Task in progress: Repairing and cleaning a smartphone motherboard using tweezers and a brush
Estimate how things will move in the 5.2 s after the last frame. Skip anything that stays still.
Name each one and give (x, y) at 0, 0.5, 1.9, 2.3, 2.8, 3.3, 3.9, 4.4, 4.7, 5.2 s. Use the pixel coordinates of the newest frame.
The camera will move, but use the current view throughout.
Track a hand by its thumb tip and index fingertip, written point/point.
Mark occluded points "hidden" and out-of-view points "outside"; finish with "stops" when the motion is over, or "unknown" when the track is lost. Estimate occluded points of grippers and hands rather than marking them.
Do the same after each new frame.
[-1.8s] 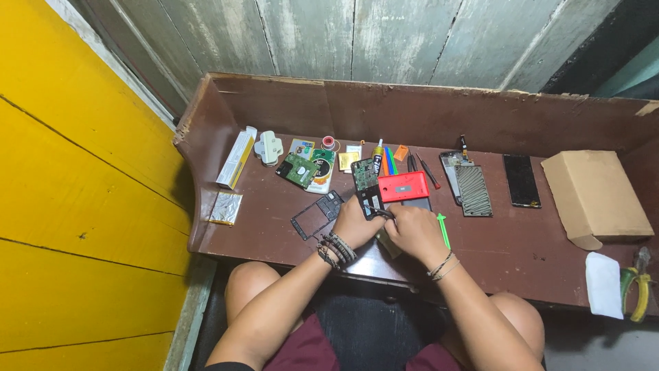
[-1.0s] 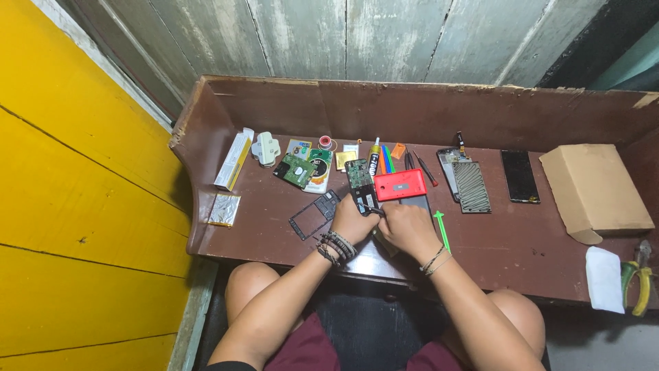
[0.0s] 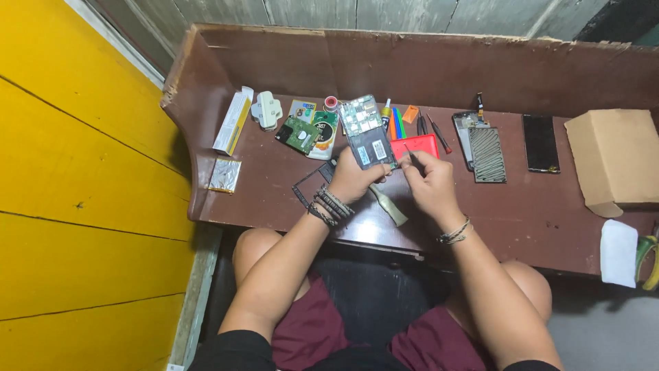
opened smartphone with exposed motherboard: (367, 133) (367, 131) (383, 145) (381, 144) (380, 150) (377, 157) (381, 157) stops
black tweezers: (414, 160) (423, 164) (410, 179) (413, 174) (394, 183) (383, 189) stops
left hand: (390, 165)/(380, 155) (373, 138)/(383, 147) (382, 149)/(395, 162) (380, 160)/(382, 161) (378, 176)/(381, 158) (375, 185)/(378, 166) (386, 182)/(376, 154) (383, 182)/(375, 152) (380, 183)/(374, 150) (386, 180)/(375, 148)
right hand: (408, 167)/(400, 164) (406, 165)/(405, 160) (393, 174)/(394, 172) (397, 171)/(399, 173) (392, 186)/(390, 181) (383, 197)/(384, 190) (383, 192)/(384, 190) (383, 192)/(386, 191) stops

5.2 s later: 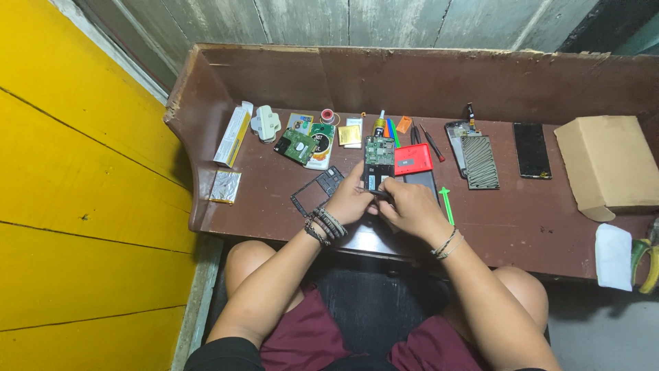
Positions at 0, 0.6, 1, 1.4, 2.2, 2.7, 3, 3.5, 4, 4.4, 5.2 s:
opened smartphone with exposed motherboard: (379, 165) (356, 145) (350, 141) (365, 149) (361, 167) (349, 181) (345, 187) (340, 202) (335, 208) (335, 211) (332, 203)
black tweezers: (382, 195) (374, 195) (385, 191) (383, 188) (390, 185) (397, 178) (398, 187) (396, 211) stops
left hand: (381, 188)/(371, 158) (360, 175)/(347, 143) (356, 169)/(343, 135) (365, 180)/(358, 144) (357, 180)/(357, 160) (351, 190)/(352, 170) (355, 202)/(353, 178) (350, 218)/(348, 192) (344, 220)/(332, 189) (348, 222)/(325, 191) (353, 228)/(328, 192)
right hand: (383, 202)/(385, 196) (382, 199)/(367, 180) (385, 191)/(378, 174) (386, 189)/(378, 183) (378, 193)/(379, 190) (382, 187)/(382, 184) (386, 190)/(386, 190) (389, 210)/(391, 209) stops

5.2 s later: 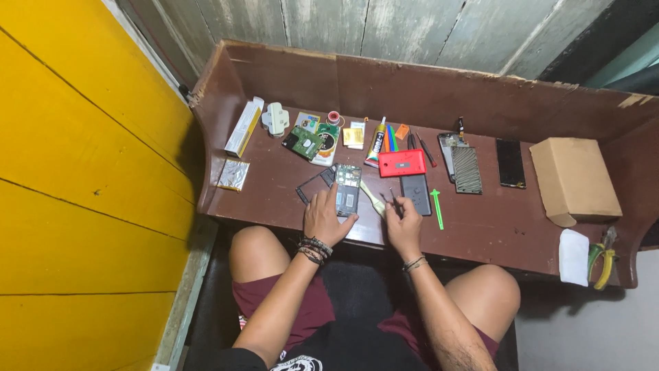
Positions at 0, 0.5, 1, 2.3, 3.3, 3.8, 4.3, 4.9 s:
black tweezers: (396, 206) (400, 206) (399, 207) (379, 205) (391, 195) stops
left hand: (356, 218)/(335, 184) (354, 219)/(334, 188) (355, 219)/(342, 195) (366, 202)/(369, 197) (357, 194)/(357, 198) stops
right hand: (390, 206)/(391, 204) (393, 205)/(394, 204) (392, 206)/(393, 205) (375, 208)/(374, 205) (394, 203)/(393, 195) (394, 208)/(389, 204) (385, 207)/(387, 206) (374, 212)/(378, 207)

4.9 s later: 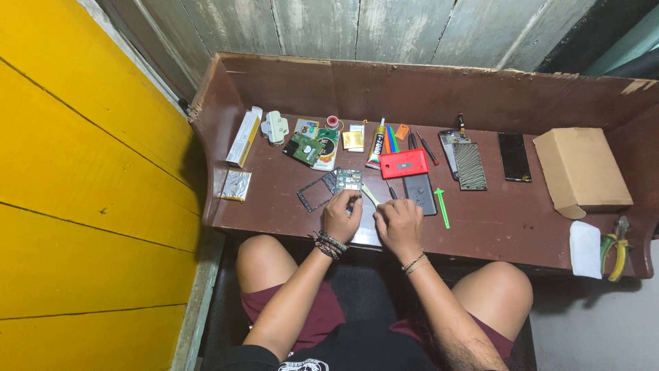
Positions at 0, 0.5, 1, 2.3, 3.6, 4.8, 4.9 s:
pale green cleaning brush: (372, 197) (373, 199) (378, 202) (394, 225) (393, 224) (392, 228) (386, 232)
left hand: (359, 198)/(359, 197) (359, 198)/(360, 197) (359, 199)/(361, 197) (367, 200)/(370, 194) stops

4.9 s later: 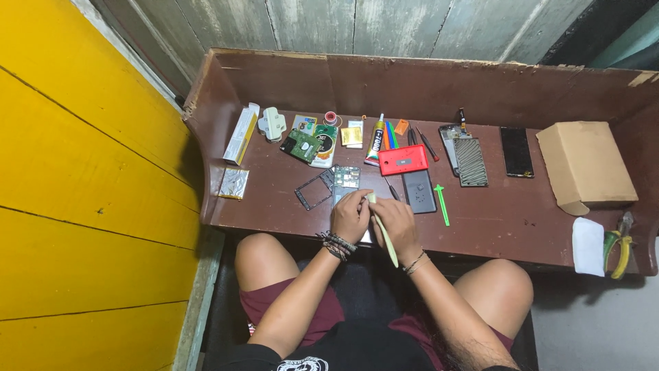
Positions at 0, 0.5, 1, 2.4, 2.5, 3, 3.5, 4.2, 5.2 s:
right hand: (371, 214)/(368, 204) (382, 208)/(379, 197) (378, 209)/(374, 198) (374, 212)/(371, 202) (380, 210)/(378, 197) (379, 208)/(375, 197) (371, 214)/(366, 201) (381, 210)/(379, 198) (383, 208)/(383, 194)

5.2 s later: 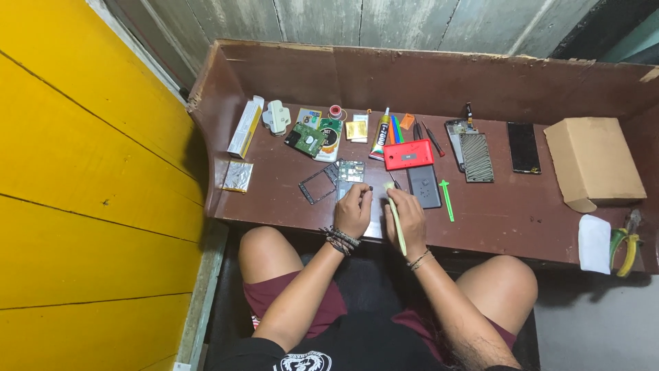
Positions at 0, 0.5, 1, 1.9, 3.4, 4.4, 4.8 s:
right hand: (387, 204)/(387, 190) (378, 209)/(374, 198) (373, 215)/(373, 199) (380, 215)/(380, 200) (371, 218)/(374, 207) (374, 217)/(376, 206) (378, 213)/(379, 204)

